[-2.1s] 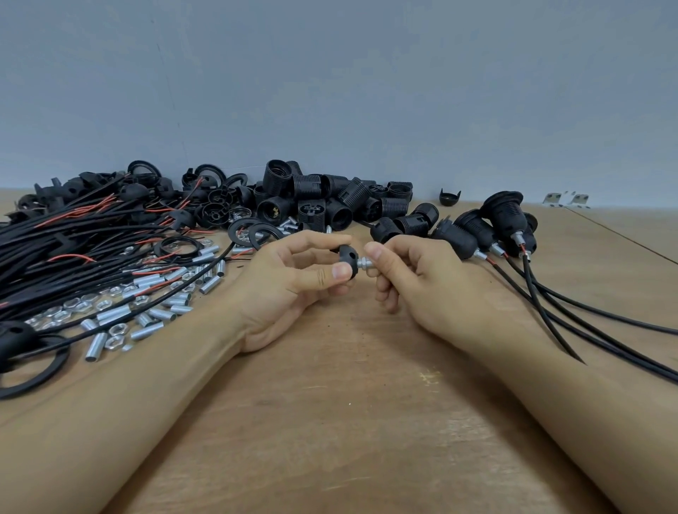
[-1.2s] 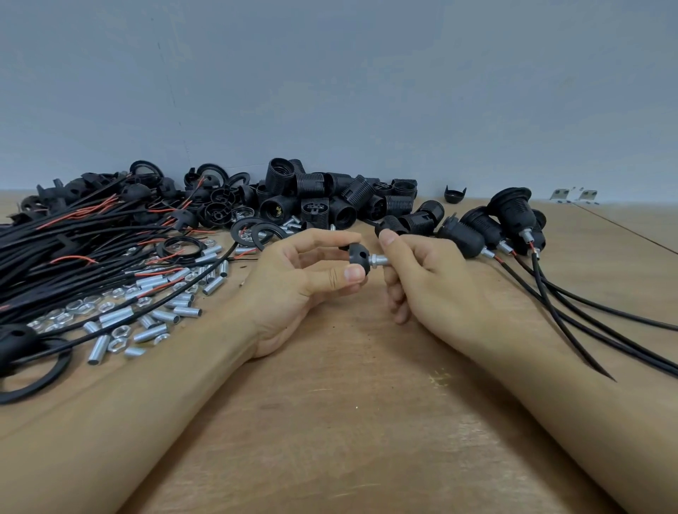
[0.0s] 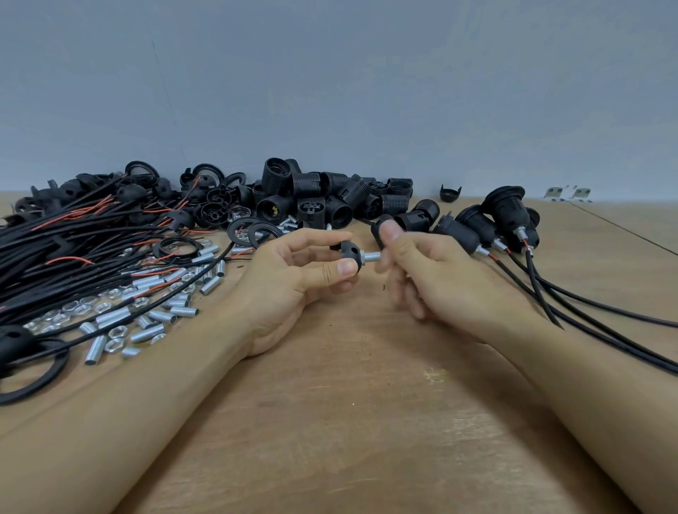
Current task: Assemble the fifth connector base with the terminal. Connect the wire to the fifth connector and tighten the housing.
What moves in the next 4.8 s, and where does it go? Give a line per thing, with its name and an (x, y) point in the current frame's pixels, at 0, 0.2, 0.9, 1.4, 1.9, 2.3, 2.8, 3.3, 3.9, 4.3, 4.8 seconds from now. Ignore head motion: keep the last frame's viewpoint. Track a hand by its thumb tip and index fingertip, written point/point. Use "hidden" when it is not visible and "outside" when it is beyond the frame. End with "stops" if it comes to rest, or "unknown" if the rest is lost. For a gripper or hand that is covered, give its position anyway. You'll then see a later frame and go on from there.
black domed socket cap: (351, 256) (360, 264) (356, 257) (366, 249) (375, 244) (394, 224) (405, 209) (373, 227) (371, 235) (349, 250) (336, 266)
silver threaded tube with nut: (371, 256) (377, 268) (370, 260) (380, 250) (388, 246) (408, 230) (420, 219) (403, 231) (381, 247) (365, 258) (349, 275)
black cable with red and black leads: hidden hidden hidden hidden hidden (355, 214) (262, 200) (226, 228) (209, 217) (189, 208) (232, 203)
left hand: (353, 272)/(353, 241) (361, 283)/(360, 248) (357, 275)/(353, 240) (313, 231)/(298, 207) (178, 208)/(170, 214) (313, 202)/(315, 197) (219, 186)/(235, 191) (331, 221)/(340, 232) (311, 207)/(323, 216) (320, 225)/(330, 236) (296, 194)/(324, 235)
right hand: (380, 224)/(386, 275) (374, 237)/(393, 296) (369, 242)/(386, 285) (380, 235)/(385, 274) (390, 233)/(384, 265) (406, 226)/(400, 244) (420, 215)/(411, 230) (386, 231)/(383, 257) (385, 241)/(384, 261) (364, 267)/(363, 268) (356, 283)/(346, 302)

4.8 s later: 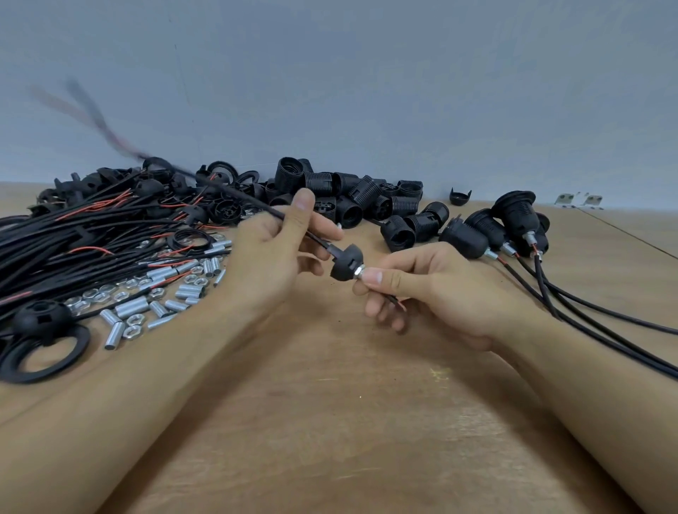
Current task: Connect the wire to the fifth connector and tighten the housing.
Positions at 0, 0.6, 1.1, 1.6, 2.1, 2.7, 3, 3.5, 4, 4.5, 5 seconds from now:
black domed socket cap: (347, 263) (353, 269) (425, 296) (432, 299) (440, 303) (420, 312) (411, 316) hidden hidden hidden (387, 311)
silver threaded tube with nut: (359, 272) (363, 283) (445, 307) hidden hidden hidden hidden hidden hidden hidden hidden
black cable with red and black leads: (249, 199) (333, 241) (397, 287) (391, 250) (417, 253) (513, 273) (499, 275) (483, 281) (482, 279) (481, 286) (488, 278)
black threaded socket body: (286, 205) (286, 205) (286, 205) (286, 205) (294, 202) (312, 256) (324, 261) (329, 269) (334, 270) (340, 271) (335, 258)
left hand: (311, 192)/(336, 233) (348, 228)/(367, 253) (347, 239)/(363, 261) (337, 226)/(329, 277) (296, 214)/(276, 209) (320, 232)/(332, 257) (332, 222)/(336, 256) (342, 226)/(335, 260) (344, 222)/(338, 262) (327, 227)/(347, 263) (312, 216)/(348, 241)
right hand: (366, 280)/(356, 298) (366, 290)/(361, 308) (409, 256)/(404, 241) (392, 252)/(364, 236) (393, 218)/(379, 238) (381, 228)/(376, 246) (365, 241)/(358, 259) (346, 257)/(354, 280) (348, 252)/(355, 280) (344, 251)/(361, 274) (360, 238)/(346, 234)

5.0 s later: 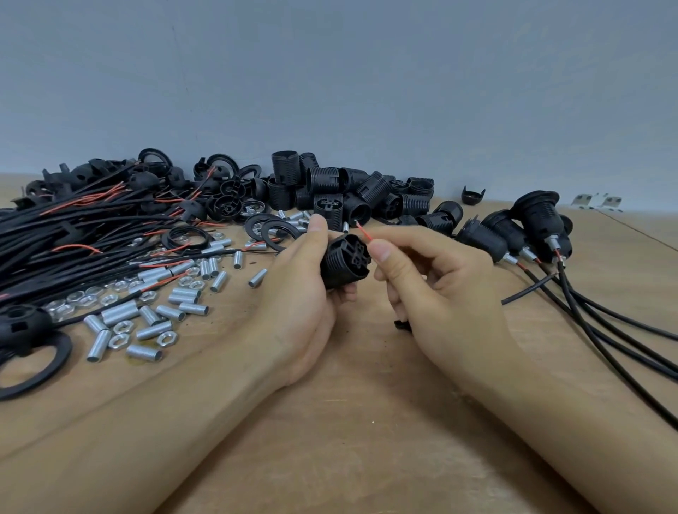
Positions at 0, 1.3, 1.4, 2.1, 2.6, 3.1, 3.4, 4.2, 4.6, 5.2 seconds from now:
black domed socket cap: (404, 324) (403, 326) (402, 327) (405, 328) (410, 327) (413, 326) (417, 327) (417, 311) (410, 296) (410, 279)
black cable with red and black leads: (522, 291) (527, 296) (525, 297) (530, 302) (532, 300) (531, 299) (531, 298) (463, 303) (392, 278) (393, 258)
black threaded socket body: (344, 262) (344, 253) (340, 254) (350, 259) (354, 263) (355, 267) (353, 272) (334, 263) (328, 257) (307, 251)
left hand: (320, 216)/(359, 243) (313, 210)/(341, 232) (311, 207)/(340, 234) (321, 212)/(348, 238) (327, 215)/(355, 236) (329, 220)/(357, 242) (329, 221)/(353, 247) (300, 215)/(332, 244) (293, 212)/(325, 238) (339, 211)/(352, 232)
right hand: (374, 241)/(359, 236) (374, 247)/(369, 255) (367, 251)/(365, 257) (379, 253)/(376, 270) (383, 253)/(381, 271) (384, 264)/(383, 280) (382, 263)/(383, 280) (430, 249)/(403, 215) (404, 324)/(379, 278) (397, 301)/(395, 259)

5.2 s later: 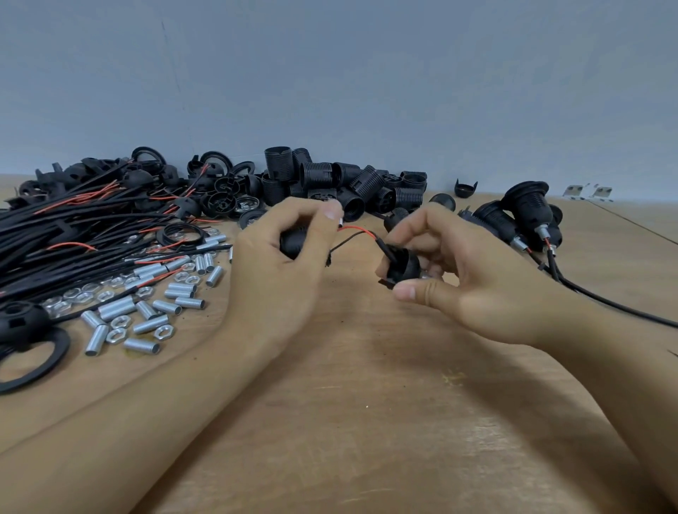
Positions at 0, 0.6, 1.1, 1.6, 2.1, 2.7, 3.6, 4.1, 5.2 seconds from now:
black domed socket cap: (402, 268) (390, 268) (371, 272) stops
black cable with red and black leads: (385, 248) (367, 248) (425, 302) (426, 306) (429, 308) (430, 309) (425, 313) (426, 316) (425, 319)
black threaded socket body: (300, 243) (301, 245) (330, 255) (348, 264) (348, 266) (351, 263) (350, 260) (357, 261) (350, 261)
left hand: (330, 203)/(344, 224) (350, 227)/(339, 236) (309, 205)/(338, 214) (329, 214)/(355, 222) (325, 213)/(352, 219) (324, 210)/(348, 213) (330, 209)/(350, 210) (341, 212)/(354, 212) (332, 211)/(357, 202)
right hand: (389, 290)/(386, 249) (388, 276)/(368, 257) (374, 270)/(356, 252) (373, 276)/(354, 243) (370, 264)/(356, 243) (381, 260)/(363, 246) (378, 260)/(363, 248) (374, 261)/(372, 249) (379, 264)/(355, 248)

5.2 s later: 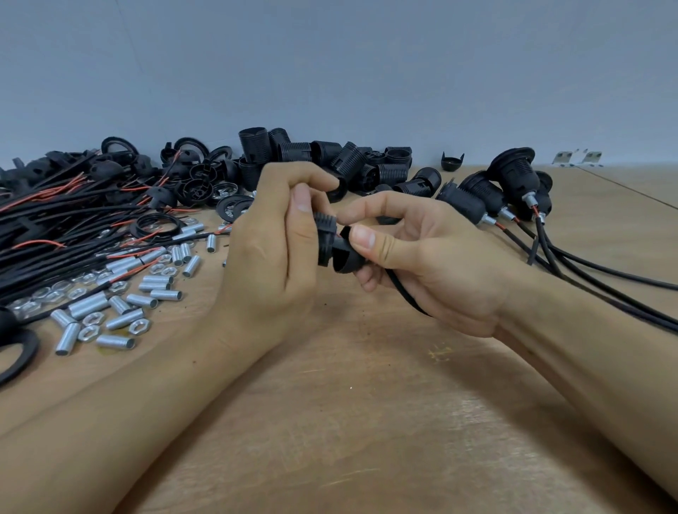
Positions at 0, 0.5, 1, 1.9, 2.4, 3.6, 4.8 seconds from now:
black domed socket cap: (347, 250) (347, 252) (354, 244) (352, 253) (354, 259) (352, 272) (364, 233)
silver threaded tube with nut: hidden hidden hidden (373, 255) (380, 262) (377, 278) (386, 245)
black cable with red and black leads: (406, 295) (414, 302) (420, 294) (532, 256) (533, 248) (524, 261) (609, 291)
black threaded socket body: (324, 238) (322, 241) (321, 244) (326, 257) (314, 265) (327, 272) (332, 230)
left hand: (301, 186)/(328, 175) (295, 190)/(323, 184) (307, 180)/(330, 243) (290, 213)/(306, 226) (305, 233)/(331, 239) (289, 231)/(309, 243) (254, 206)/(255, 201)
right hand: (353, 240)/(331, 226) (353, 253)/(329, 236) (355, 259)/(341, 243) (336, 270)/(334, 262) (343, 291)/(338, 262) (329, 307)/(337, 278) (342, 249)/(345, 236)

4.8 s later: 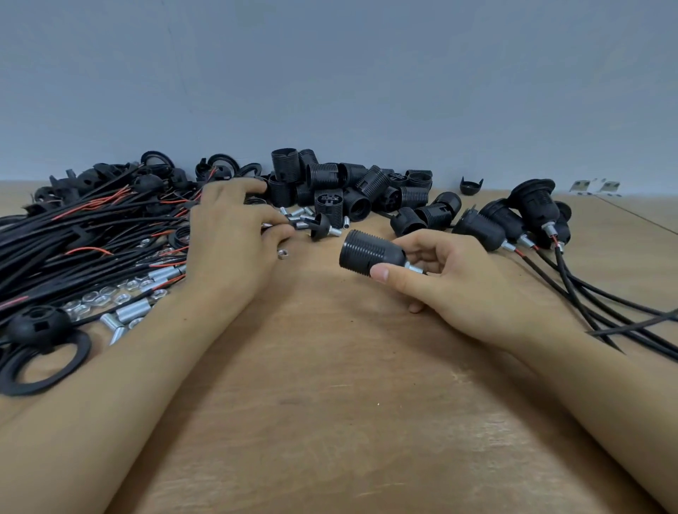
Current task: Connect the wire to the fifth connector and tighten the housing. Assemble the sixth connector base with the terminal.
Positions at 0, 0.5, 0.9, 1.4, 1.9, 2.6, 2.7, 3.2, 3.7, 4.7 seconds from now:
black domed socket cap: (393, 256) (404, 259) (405, 274) (406, 275) (403, 272) (406, 253) (407, 252) (403, 257) hidden hidden
silver threaded tube with nut: (414, 269) (423, 269) (425, 274) (428, 280) (429, 264) (426, 263) (427, 263) (424, 266) hidden hidden
black cable with red and black leads: (630, 326) (642, 351) (655, 352) (665, 340) (652, 346) (655, 321) (653, 320) (647, 320) hidden hidden
black threaded socket body: (363, 252) (373, 251) (370, 271) (374, 271) (365, 267) (376, 250) (377, 250) (378, 255) (538, 202) hidden
black plastic shade ring: hidden (349, 243) (347, 271) (350, 271) (341, 267) (357, 245) (360, 248) (361, 251) (542, 187) hidden
left hand: (286, 224)/(287, 219) (344, 241)/(348, 234) (346, 243)/(361, 246) (348, 252)/(362, 238) (338, 221)/(363, 260) (290, 171)/(334, 199) (277, 168)/(337, 193) (370, 251)/(377, 233) (344, 232)/(341, 276) (258, 239)/(267, 236)
right hand: (373, 271)/(374, 258) (384, 285)/(393, 251) (397, 285)/(386, 259) (390, 294)/(378, 252) (383, 275)/(371, 249) (386, 272)/(381, 239) (386, 271)/(377, 238) (384, 276)/(375, 245) (516, 221)/(524, 221) (466, 206)/(454, 189)

